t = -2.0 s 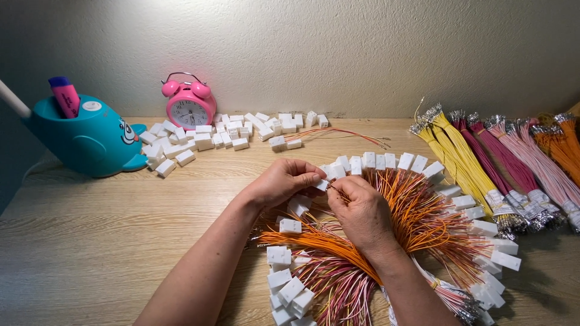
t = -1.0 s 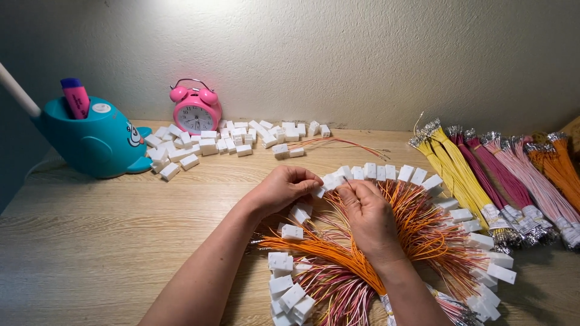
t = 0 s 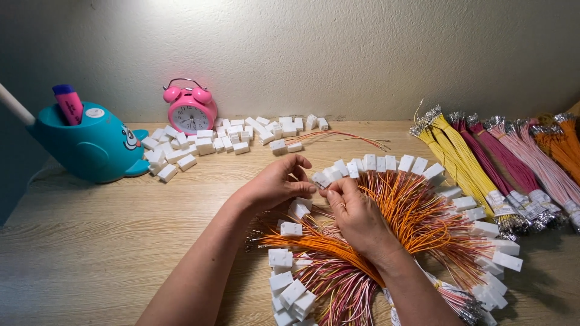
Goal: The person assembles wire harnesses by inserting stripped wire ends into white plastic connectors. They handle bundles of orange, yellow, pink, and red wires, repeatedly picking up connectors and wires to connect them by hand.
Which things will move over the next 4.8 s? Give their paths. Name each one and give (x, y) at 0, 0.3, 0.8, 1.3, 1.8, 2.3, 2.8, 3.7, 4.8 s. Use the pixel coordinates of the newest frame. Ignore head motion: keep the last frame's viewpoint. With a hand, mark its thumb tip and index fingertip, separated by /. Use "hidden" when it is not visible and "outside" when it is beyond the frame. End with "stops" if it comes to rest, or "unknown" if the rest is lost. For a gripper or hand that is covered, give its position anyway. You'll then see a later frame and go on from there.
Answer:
white plastic connector: (303, 203) (304, 203) (309, 195) (314, 190) (314, 190) (318, 192) (318, 192) (318, 188) hidden
left hand: (319, 193)/(313, 170) (306, 215)/(306, 198) (310, 206)/(312, 194) (316, 198)/(322, 189) (319, 204)/(324, 193) (322, 201)/(327, 189) (323, 202)/(328, 189) (319, 194)/(324, 185) (325, 207)/(332, 201)
right hand: (333, 193)/(329, 197) (332, 192)/(328, 196) (328, 197)/(329, 199) (334, 203)/(335, 209) (335, 202)/(334, 208) (334, 200)/(332, 204) (328, 200)/(326, 202) (336, 187)/(334, 187) (340, 199)/(340, 171)

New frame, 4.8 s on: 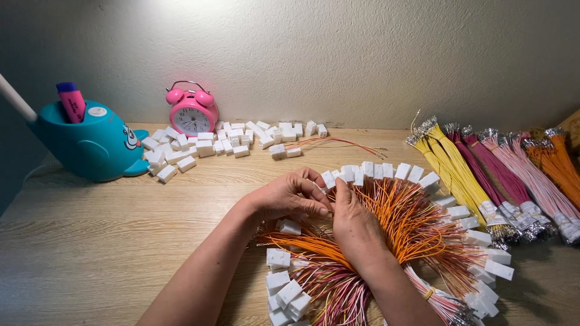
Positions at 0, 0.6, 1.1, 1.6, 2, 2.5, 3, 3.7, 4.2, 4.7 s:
white plastic connector: (297, 214) (297, 214) (297, 214) (297, 214) (302, 209) (310, 203) (309, 201) (312, 200) stops
orange wire: hidden (328, 200) (317, 204) (325, 197) (327, 194) (329, 193) (328, 195) (323, 211) (319, 219) (325, 211)
left hand: (324, 213)/(330, 207) (324, 205)/(324, 199) (302, 196)/(324, 181) (307, 196)/(305, 197) (297, 215)/(309, 205) (313, 205)/(318, 201) (306, 213)/(319, 202) (314, 195)/(317, 201) stops
right hand: (338, 205)/(339, 178) (333, 205)/(330, 209) (318, 208)/(315, 209) (325, 204)/(325, 207) (327, 202)/(326, 204) (331, 195)/(330, 198) (329, 195)/(329, 197) (330, 217)/(334, 223) (322, 225)/(326, 237) (333, 217)/(335, 225)

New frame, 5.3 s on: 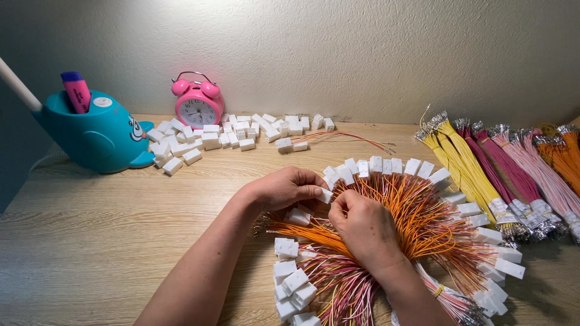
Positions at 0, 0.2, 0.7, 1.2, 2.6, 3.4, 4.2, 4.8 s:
white plastic connector: (325, 196) (324, 195) (325, 194) (325, 191) (324, 192) (327, 189) (335, 187) (335, 187)
white plastic connector: (299, 216) (299, 216) (299, 216) (299, 216) (299, 216) (306, 210) (317, 197) (323, 193)
left hand: (324, 192)/(325, 198) (326, 194)/(329, 195) (324, 191)/(330, 194) (326, 186)/(329, 190) (321, 199)/(329, 192) (315, 196)/(332, 178) (313, 184)/(330, 175) (320, 190)/(329, 188)
right hand: (336, 206)/(337, 218) (336, 205)/(335, 211) (337, 203)/(336, 209) (339, 205)/(340, 209) (337, 200)/(334, 203) (328, 209)/(320, 207) (333, 209)/(330, 213) (336, 203)/(332, 207)

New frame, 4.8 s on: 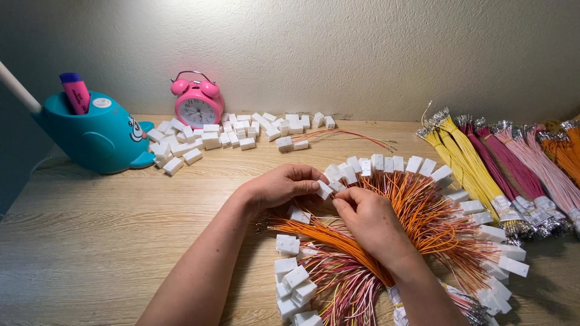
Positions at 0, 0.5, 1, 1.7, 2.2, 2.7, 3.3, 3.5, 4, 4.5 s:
orange wire: hidden (311, 207) (317, 193) (339, 191) (337, 197) (338, 201) (338, 199) stops
right hand: (338, 200)/(333, 204) (310, 210)/(312, 207) (328, 202)/(321, 196) (350, 192)/(340, 185) (341, 198)/(339, 193) (340, 209)/(344, 208) (348, 202)/(347, 207) (350, 204)/(346, 210) (348, 200)/(349, 206) (348, 197)/(348, 202)

